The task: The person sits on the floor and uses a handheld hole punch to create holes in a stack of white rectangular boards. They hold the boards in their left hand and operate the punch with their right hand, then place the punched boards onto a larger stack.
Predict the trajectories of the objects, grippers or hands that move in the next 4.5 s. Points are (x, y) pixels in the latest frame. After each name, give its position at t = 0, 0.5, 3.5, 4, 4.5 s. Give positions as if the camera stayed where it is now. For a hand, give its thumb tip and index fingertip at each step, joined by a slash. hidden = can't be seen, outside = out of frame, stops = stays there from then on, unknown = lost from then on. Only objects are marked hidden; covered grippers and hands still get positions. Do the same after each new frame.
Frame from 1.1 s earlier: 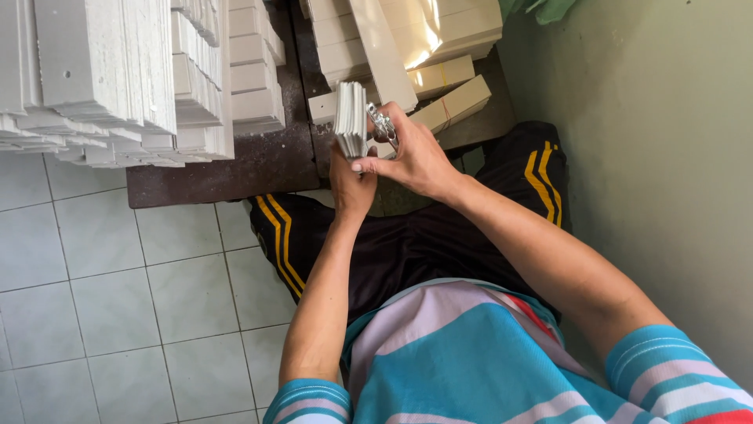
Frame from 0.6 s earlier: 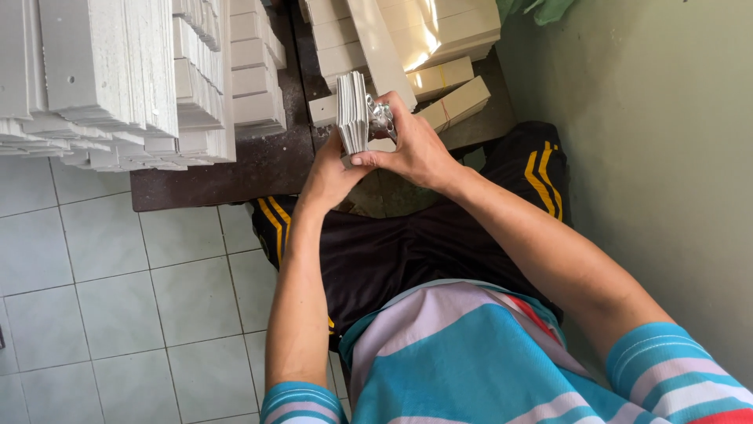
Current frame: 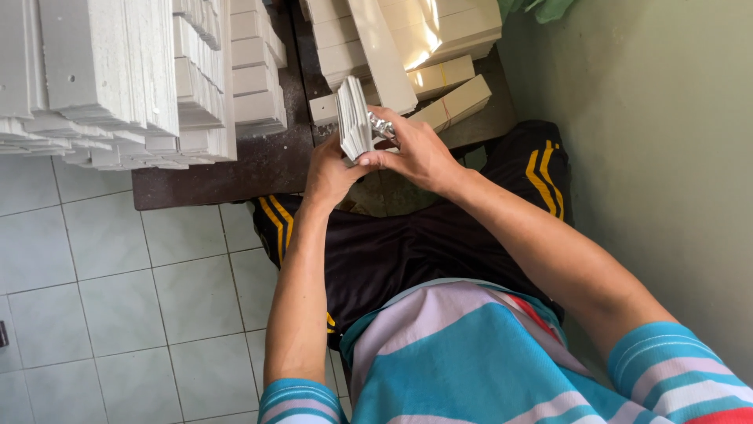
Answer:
stack of white rectangular boards: (354, 118) (307, 119) hidden outside outside
metal handheld hole punch: (380, 126) (413, 131) hidden (334, 31) (510, 166)
right hand: (359, 165)/(361, 110) (391, 149)/(394, 133) unknown

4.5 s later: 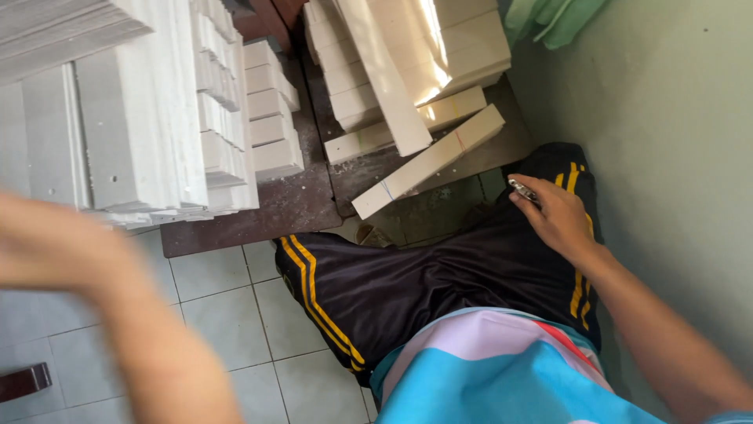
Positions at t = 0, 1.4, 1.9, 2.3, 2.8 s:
metal handheld hole punch: (524, 191) (517, 180) stops
stack of white rectangular boards: (380, 65) (391, 60) (389, 54) (385, 55) (333, 106)

